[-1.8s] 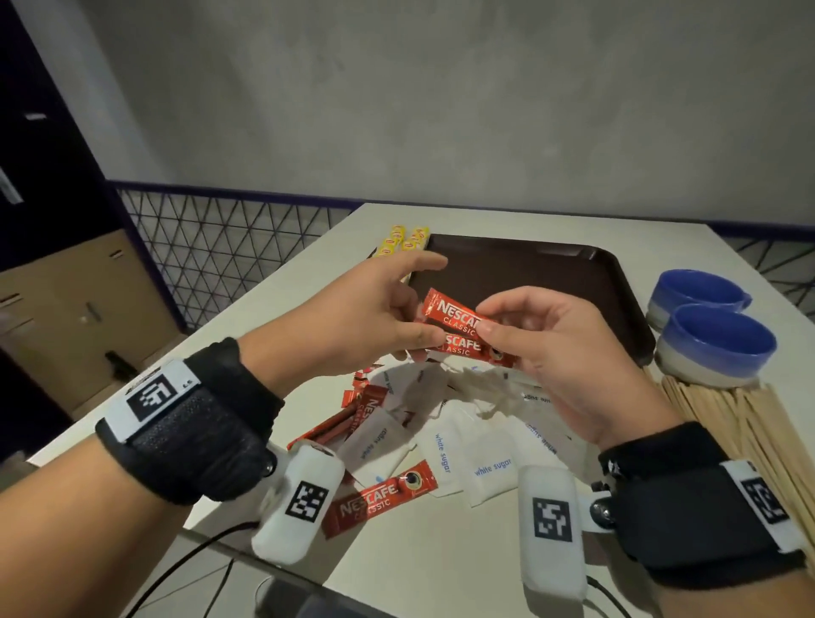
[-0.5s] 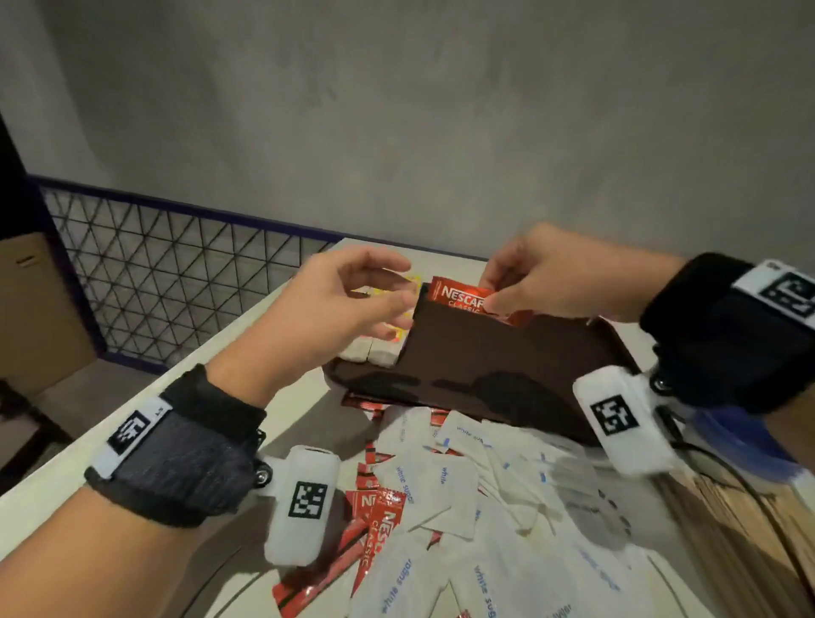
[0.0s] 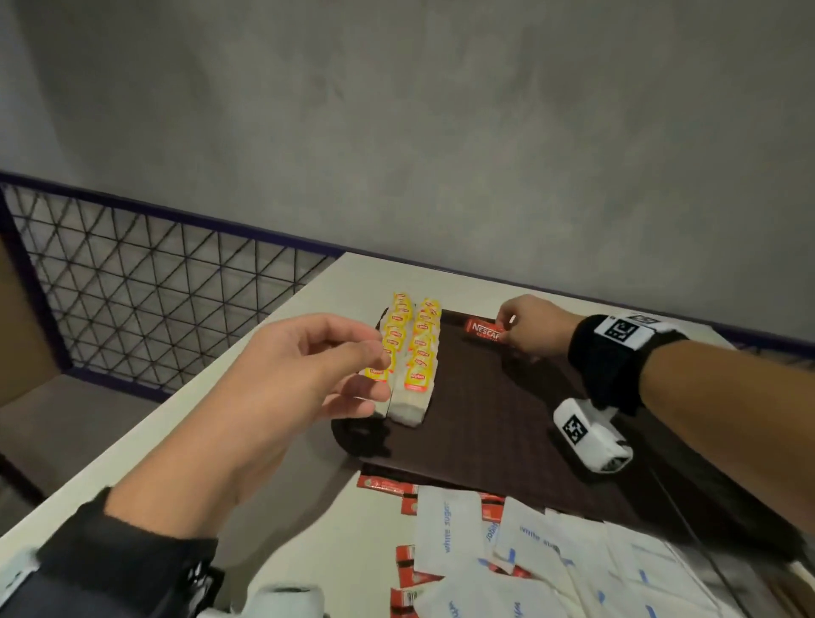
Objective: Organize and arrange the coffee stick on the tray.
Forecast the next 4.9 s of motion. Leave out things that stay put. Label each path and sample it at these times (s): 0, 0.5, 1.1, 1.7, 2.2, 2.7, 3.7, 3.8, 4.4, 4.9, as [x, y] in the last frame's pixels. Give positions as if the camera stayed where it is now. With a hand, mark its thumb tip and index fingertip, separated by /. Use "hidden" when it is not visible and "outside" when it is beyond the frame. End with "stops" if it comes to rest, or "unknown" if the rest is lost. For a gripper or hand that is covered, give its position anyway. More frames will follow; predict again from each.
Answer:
pair of red Nescafe sticks: [488, 330] [469, 328] [462, 330] [464, 325] stops
pair of red Nescafe sticks: [405, 493] [405, 493] [405, 493] [405, 493] [422, 496] [439, 499] [401, 549] [409, 547] [430, 536] [466, 490]
white sugar packet: [448, 529] [448, 529] [448, 529] [448, 529] [448, 529] [448, 529] [481, 550] [480, 552] [505, 582] [514, 575]
left hand: [378, 350]/[382, 349] [381, 357]/[391, 364] [381, 361]/[388, 364] [381, 366]/[387, 372] [409, 493]/[400, 505] [393, 527]/[403, 511] [479, 549]/[473, 520] [479, 538]/[481, 524] [463, 548]/[435, 521] [483, 513]/[474, 496]
right hand: [506, 336]/[502, 337] [479, 331]/[477, 319] [473, 332]/[477, 328] [476, 320]/[483, 319] [502, 543]/[496, 529] outside/[535, 617] [575, 610]/[541, 554] outside/[527, 552] outside [594, 589]/[564, 527]

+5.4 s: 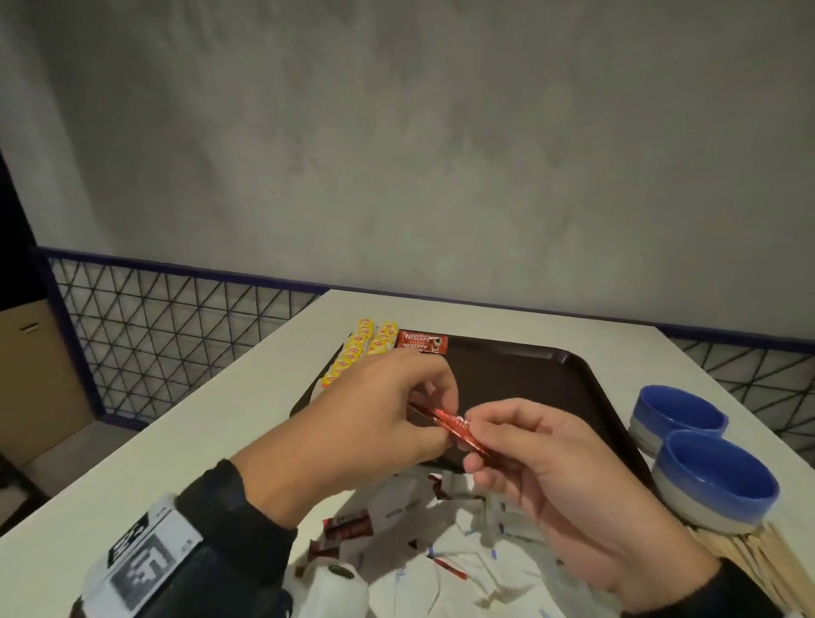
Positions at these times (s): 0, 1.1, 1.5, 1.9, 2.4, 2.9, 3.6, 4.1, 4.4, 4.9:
pair of red Nescafe sticks: [456, 427] [470, 426] [431, 427] [376, 396] [360, 372] [410, 348] [426, 362] [416, 350] stops
left hand: [451, 434]/[451, 414] [443, 428]/[458, 394] [408, 424]/[425, 380] [375, 393]/[384, 375] [355, 370]/[353, 352] [345, 374]/[343, 346] [347, 385]/[351, 371] [337, 366]/[343, 355] [348, 372]/[351, 362] [348, 378]/[355, 367]
right hand: [472, 432]/[460, 426] [496, 430]/[492, 412] [436, 441]/[434, 437] [399, 401]/[400, 407] [384, 378]/[381, 374] [431, 351]/[428, 353] [441, 365]/[438, 361] [431, 357]/[429, 356] [435, 357]/[432, 351] [433, 350]/[428, 340]

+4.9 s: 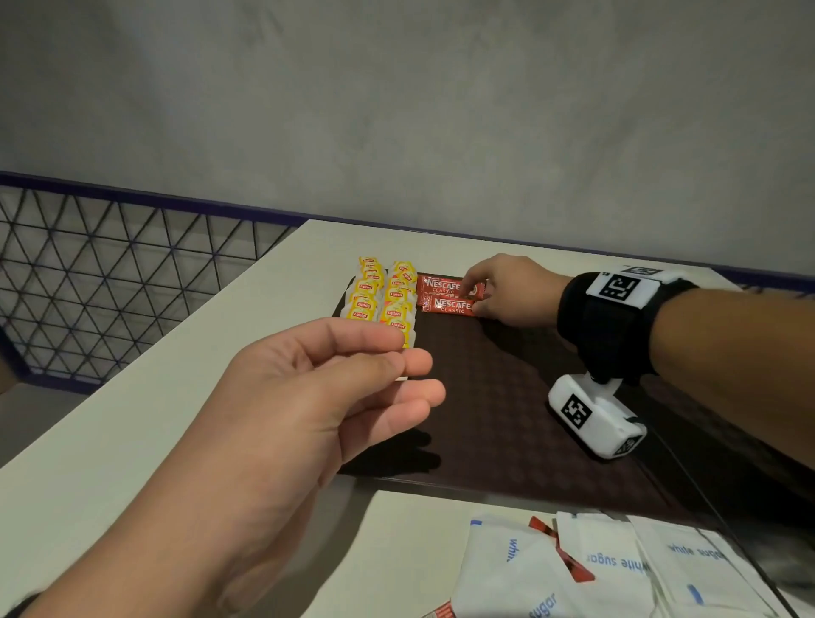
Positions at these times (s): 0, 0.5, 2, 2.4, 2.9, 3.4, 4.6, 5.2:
pair of red Nescafe sticks: hidden hidden outside outside outside [587, 491] [528, 418] [557, 415]
left hand: [404, 373]/[405, 347] [400, 373]/[405, 350] [353, 343]/[355, 321] [350, 347]/[351, 328] [359, 342]/[357, 324] [621, 555]/[603, 509] [501, 429]/[500, 369] [547, 501]/[526, 401]
right hand: [472, 302]/[460, 287] [459, 295]/[459, 290] outside outside outside [609, 428]/[591, 391] [592, 436]/[584, 374] [615, 415]/[601, 359]

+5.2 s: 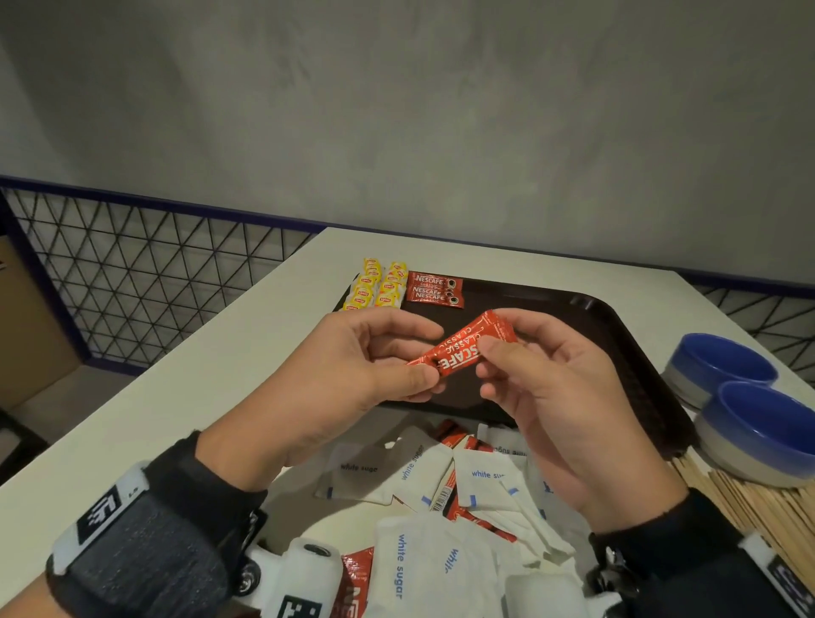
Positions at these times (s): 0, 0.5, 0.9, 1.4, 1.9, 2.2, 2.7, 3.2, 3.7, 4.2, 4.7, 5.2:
pair of red Nescafe sticks: [461, 349] [459, 363] [441, 339] [434, 349] [420, 300] [456, 290] [434, 307] stops
left hand: [434, 380]/[439, 338] [444, 387]/[451, 364] [439, 365]/[441, 347] [444, 371]/[449, 351] [415, 331]/[412, 315] [370, 304]/[367, 293] [355, 298]/[353, 290] [361, 301]/[357, 294] [361, 306]/[356, 296] [351, 296]/[344, 287] [358, 303]/[351, 292] [358, 305]/[351, 291]
right hand: [484, 344]/[485, 316] [456, 361]/[457, 326] [463, 345]/[446, 335] [459, 350]/[461, 340] [444, 312]/[444, 299] [475, 297]/[477, 292] [452, 311]/[451, 306] [443, 306]/[451, 296] [435, 314]/[444, 299] [423, 332]/[420, 325] [474, 469]/[439, 442] [470, 479]/[466, 453]

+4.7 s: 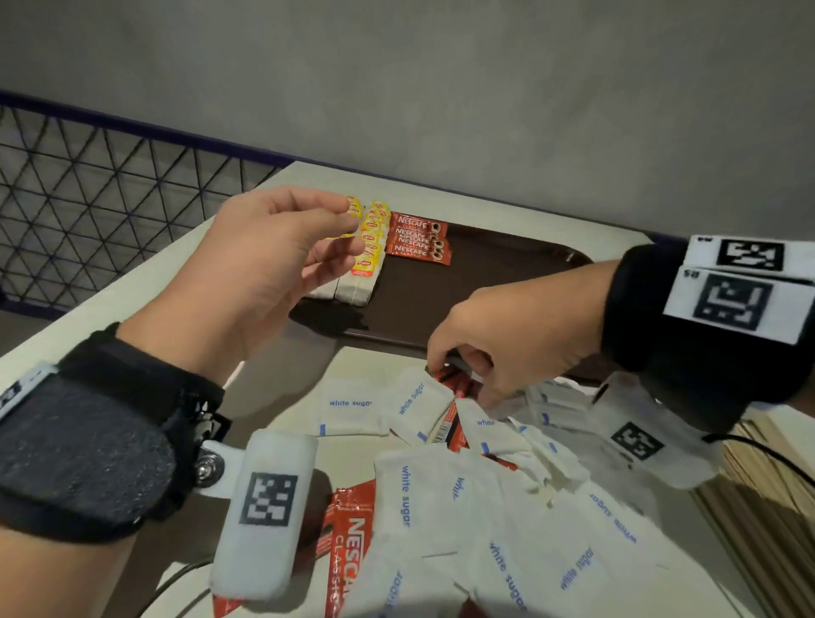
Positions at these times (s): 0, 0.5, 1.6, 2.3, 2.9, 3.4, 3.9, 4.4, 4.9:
pair of red Nescafe sticks: [452, 405] [459, 401] [489, 287] [480, 251] [470, 275] [485, 288] [469, 285] [471, 266] [445, 257]
left hand: [354, 225]/[348, 209] [354, 227]/[348, 209] [432, 297]/[457, 276] [444, 262]/[455, 273] [433, 237]/[441, 267] [456, 278]/[447, 299] [444, 264]/[431, 262] [438, 261]/[442, 228] [420, 253]/[418, 228]
right hand: [471, 405]/[433, 380] [474, 413]/[469, 388] [497, 299]/[494, 255] [528, 266]/[506, 245] [513, 288]/[506, 265] [526, 278]/[520, 258] [491, 294]/[490, 274] [504, 284]/[501, 258] [476, 264]/[472, 252]

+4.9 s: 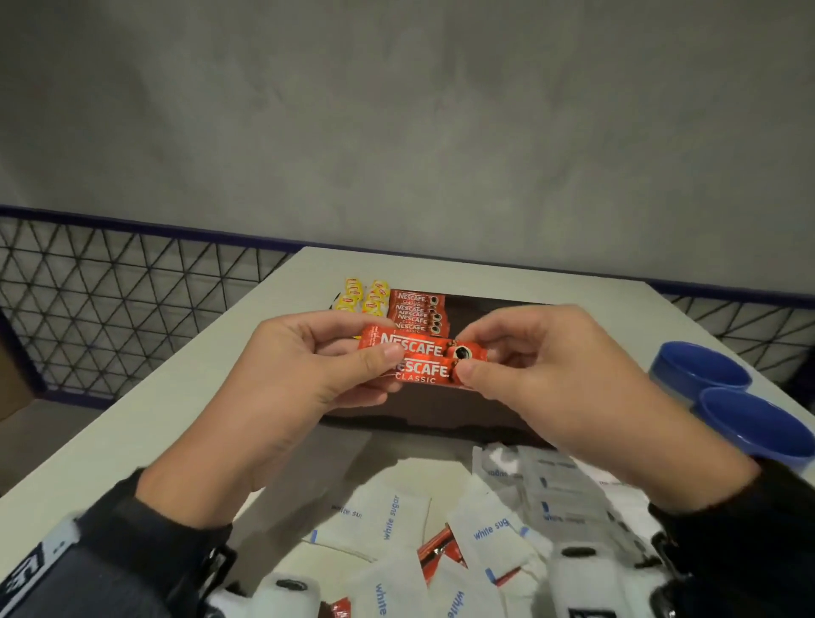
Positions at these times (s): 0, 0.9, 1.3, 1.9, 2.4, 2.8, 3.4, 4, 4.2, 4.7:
pair of red Nescafe sticks: [423, 357] [419, 338] [417, 337] [417, 338] [408, 347] stops
red Nescafe stick: [443, 552] [443, 552] [443, 552] [443, 552] [443, 552] [443, 546] [415, 435] [322, 616] [326, 582] [406, 396]
red Nescafe stick: outside outside outside outside outside outside outside outside outside [368, 439]
red Nescafe stick: hidden hidden hidden hidden hidden outside outside outside outside [311, 578]
left hand: [397, 357]/[399, 329] [328, 309]/[329, 310] [329, 312]/[333, 314] [333, 316]/[335, 318] [333, 313]/[333, 313] [332, 314]/[333, 313] [327, 315]/[328, 315] [273, 293]/[275, 288] [271, 290]/[275, 282] [273, 281]/[273, 279]
right hand: [452, 361]/[448, 350] [437, 341]/[438, 336] [432, 336]/[434, 318] [438, 330]/[430, 327] [405, 337]/[401, 337] [428, 610]/[419, 546] [420, 493]/[444, 469] outside outside/[265, 591] [346, 471]/[390, 464]

